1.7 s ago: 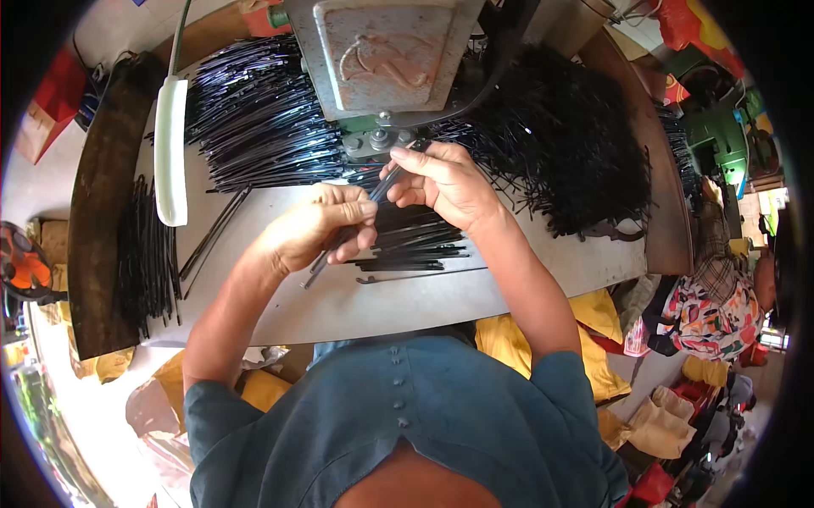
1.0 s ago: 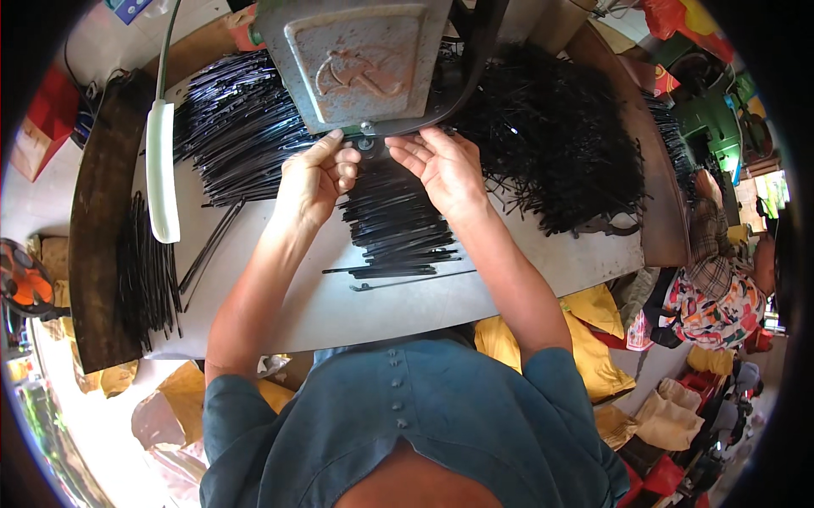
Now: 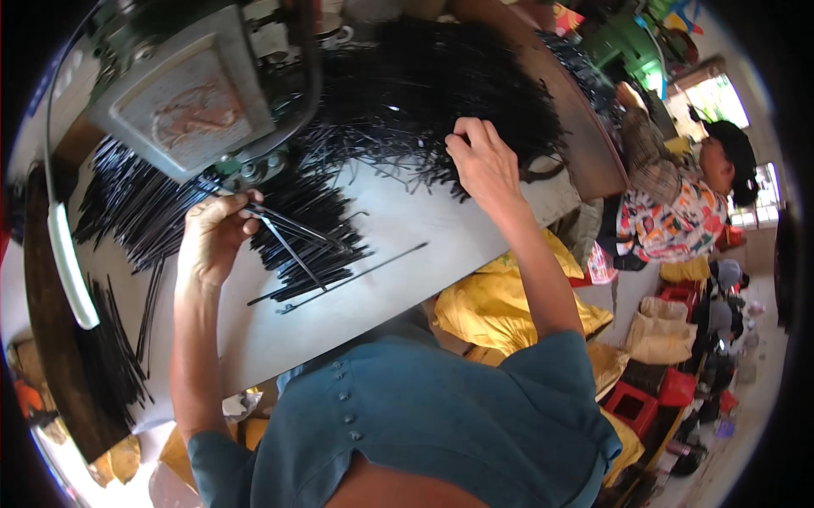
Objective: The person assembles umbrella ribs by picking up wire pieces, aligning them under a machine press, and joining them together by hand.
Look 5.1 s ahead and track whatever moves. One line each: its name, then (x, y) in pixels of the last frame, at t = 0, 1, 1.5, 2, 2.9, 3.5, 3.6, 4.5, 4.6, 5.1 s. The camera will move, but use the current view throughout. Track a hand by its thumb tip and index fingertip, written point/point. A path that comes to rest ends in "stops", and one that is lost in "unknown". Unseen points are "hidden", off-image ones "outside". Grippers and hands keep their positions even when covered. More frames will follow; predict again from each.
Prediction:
black folding umbrella rib assembly: (282, 222) (241, 256) (239, 258) (241, 252) (247, 249) (247, 246) (246, 246) (120, 317) (122, 326) hidden
long thin black wire: hidden (338, 229) (354, 215) (353, 217) (316, 244) (290, 251) (283, 253) hidden hidden hidden
left hand: (236, 196)/(239, 199) (252, 206)/(251, 207) (250, 205)/(249, 207) (253, 205)/(251, 205) (254, 201)/(253, 213) (256, 187)/(243, 190) (255, 185)/(243, 187) (149, 313)/(134, 301) (161, 322)/(154, 312) (111, 355)/(88, 350)
right hand: (458, 149)/(454, 143) (277, 174)/(276, 179) (270, 163)/(270, 175) (268, 164)/(268, 177) (266, 173)/(264, 185) (258, 168)/(260, 182) (260, 168)/(261, 182) (348, 137)/(343, 149) (339, 143)/(335, 155) (345, 138)/(340, 152)

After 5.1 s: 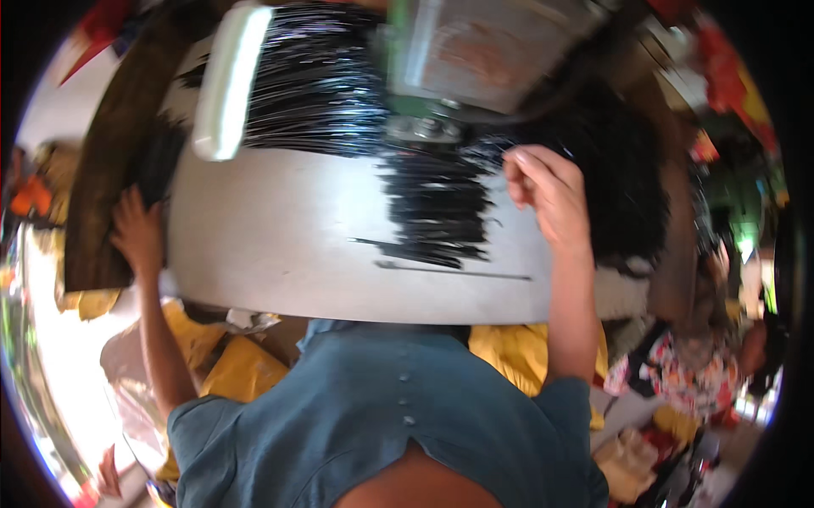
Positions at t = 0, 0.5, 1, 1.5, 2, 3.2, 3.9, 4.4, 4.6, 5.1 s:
short black metal strut: hidden hidden hidden hidden (389, 137) (404, 134) (425, 157) (483, 194) (475, 193) (462, 189)
short thin hooked wire: hidden hidden hidden (467, 152) (480, 136) (476, 132) (471, 141) (469, 200) (466, 196) (454, 190)
left hand: (153, 204)/(133, 185) (312, 159)/(324, 138) (423, 178)/(425, 171) (408, 170)/(410, 165) (395, 150)/(397, 145) (406, 139)/(411, 133) (437, 143)/(433, 151) (394, 176)/(395, 164) (338, 155)/(348, 145) (338, 150)/(346, 141)
right hand: (523, 154)/(510, 162) (520, 199)/(517, 189) (510, 189)/(513, 181) (508, 143)/(496, 142) (496, 136)/(487, 136) (480, 126)/(471, 125) (481, 140)/(475, 139) (481, 177)/(475, 182) (475, 164)/(473, 180) (457, 154)/(458, 174)

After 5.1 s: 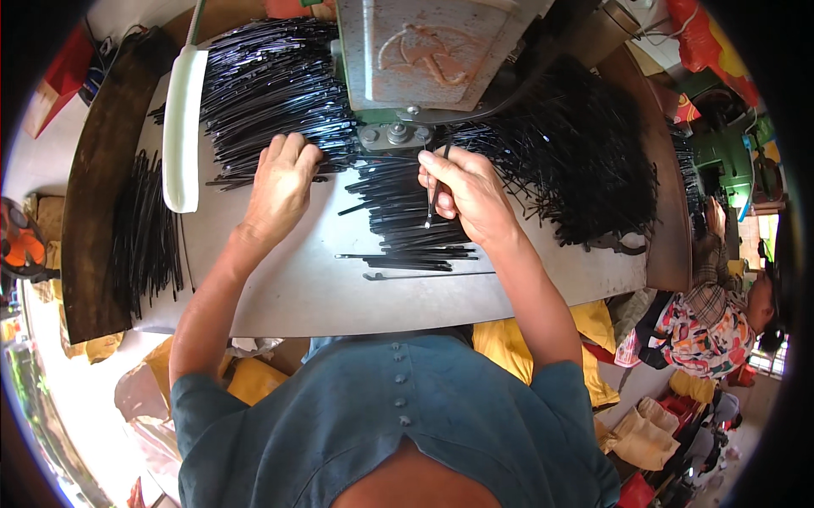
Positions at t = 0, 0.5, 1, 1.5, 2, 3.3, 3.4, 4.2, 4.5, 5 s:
short black metal strut: (436, 188) (431, 173) (426, 171) (407, 163) hidden hidden hidden hidden hidden hidden
black folding umbrella rib assembly: hidden (312, 177) (319, 177) (344, 198) (386, 143) (386, 125) (386, 126) (395, 188) (354, 201) (347, 210)
left hand: (309, 167)/(316, 157) (362, 144)/(371, 126) (363, 146)/(373, 128) (350, 184)/(350, 198) (371, 179)/(371, 135) (356, 118)/(370, 132) (358, 119)/(371, 133) (362, 139)/(363, 141) (380, 150)/(380, 147) (379, 158)/(374, 162)
right hand: (427, 154)/(430, 174) (419, 136)/(421, 156) (412, 137)/(412, 156) (397, 142)/(395, 157) (439, 130)/(421, 132) (453, 121)/(440, 121) (454, 122)/(441, 122) (591, 206)/(588, 198) (540, 189)/(537, 178) (413, 133)/(406, 142)

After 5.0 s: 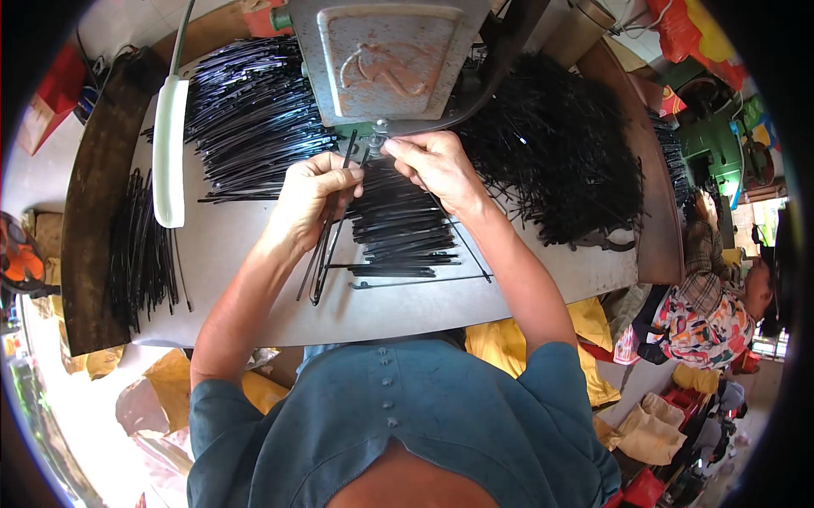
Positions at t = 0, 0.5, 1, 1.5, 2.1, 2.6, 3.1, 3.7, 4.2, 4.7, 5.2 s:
black folding umbrella rib assembly: (329, 222) (330, 221) (336, 219) (325, 217) (346, 214) (334, 212) (212, 238) (199, 250) stops
long thin black wire: (452, 224) (455, 221) (450, 224) (427, 236) (389, 235) (353, 239) (205, 259) stops
short thin hooked wire: hidden hidden hidden hidden hidden hidden hidden hidden hidden (413, 165) (420, 135)
left hand: (359, 171)/(354, 175) (363, 170)/(355, 173) (365, 171)/(356, 174) (357, 173)/(349, 184) (368, 161)/(364, 170) (367, 159)/(350, 155) (226, 182)/(216, 164) (363, 195)/(373, 179) (360, 192)/(367, 182) (356, 176)/(358, 169) (345, 153)/(347, 140)
right hand: (390, 145)/(385, 154) (393, 143)/(385, 153) (389, 145)/(383, 156) (390, 154)/(385, 166) (378, 145)/(376, 164) (424, 150)/(419, 157) (483, 181)/(481, 175) (474, 173)/(468, 161) (471, 181)/(466, 177) (418, 169)/(420, 165) (426, 133)/(416, 132)

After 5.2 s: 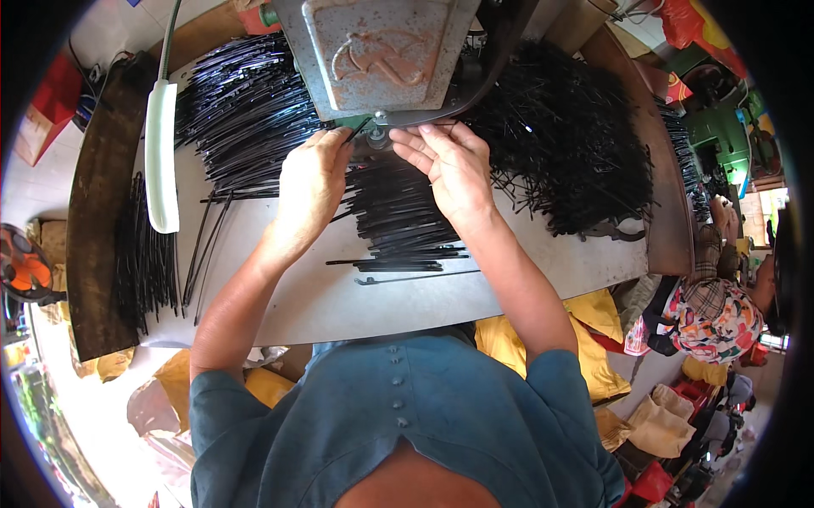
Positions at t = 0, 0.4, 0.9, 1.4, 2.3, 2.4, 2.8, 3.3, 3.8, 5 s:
short black metal strut: (350, 136) (357, 143) (356, 145) (364, 149) (435, 201) (446, 195) (440, 196) (418, 179) (418, 176) hidden
short thin hooked wire: (422, 126) (425, 127) (422, 127) (418, 133) (411, 203) (426, 195) (425, 182) hidden hidden hidden
black folding umbrella rib assembly: hidden hidden hidden hidden hidden hidden hidden (293, 192) (307, 189) (336, 213)
left hand: (346, 147)/(348, 134) (355, 151)/(356, 137) (354, 154)/(356, 142) (374, 150)/(371, 155) (332, 208)/(343, 196) (290, 201)/(300, 190) (221, 153)/(224, 141) (336, 155)/(339, 138) (353, 151)/(356, 136) (338, 210)/(340, 224)
right hand: (428, 124)/(418, 123) (430, 125)/(419, 124) (426, 124)/(416, 123) (424, 129)/(417, 131) (419, 181)/(412, 186) (429, 170)/(423, 184) (427, 165)/(427, 185) (402, 144)/(404, 169) (397, 139)/(403, 164) (359, 161)/(355, 175)

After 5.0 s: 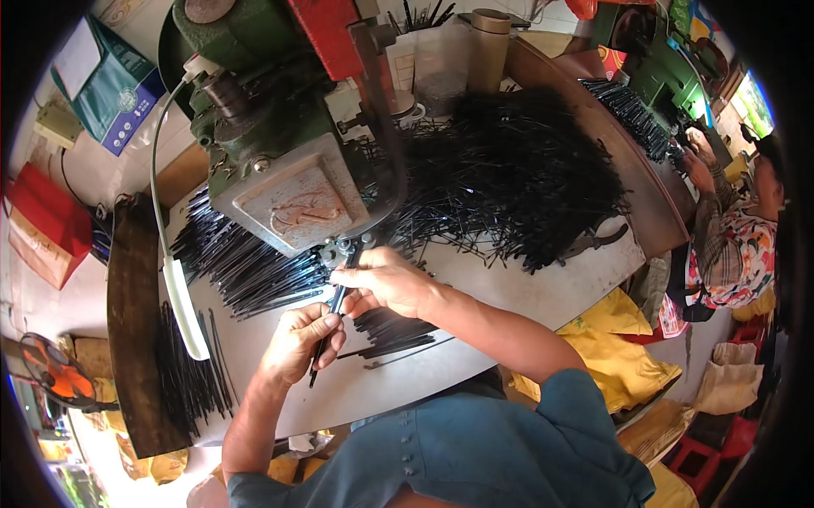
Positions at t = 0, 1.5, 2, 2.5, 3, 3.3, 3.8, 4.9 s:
black folding umbrella rib assembly: (331, 317) (341, 244) (337, 243) (329, 244) (360, 284) (326, 314) (332, 318) (330, 321)
left hand: (332, 315)/(337, 324) (324, 243)/(335, 252) (322, 243)/(335, 250) (303, 243)/(315, 246) (323, 262)/(326, 260) (319, 265)/(321, 259) (338, 273)/(338, 274) (341, 271)/(340, 277)
right hand: (336, 271)/(338, 281) (387, 216)/(381, 223) (386, 217)/(377, 219) (458, 245)/(453, 241) (551, 219)/(552, 211) (554, 230)/(551, 219) (556, 232)/(549, 224) (360, 240)/(361, 250)

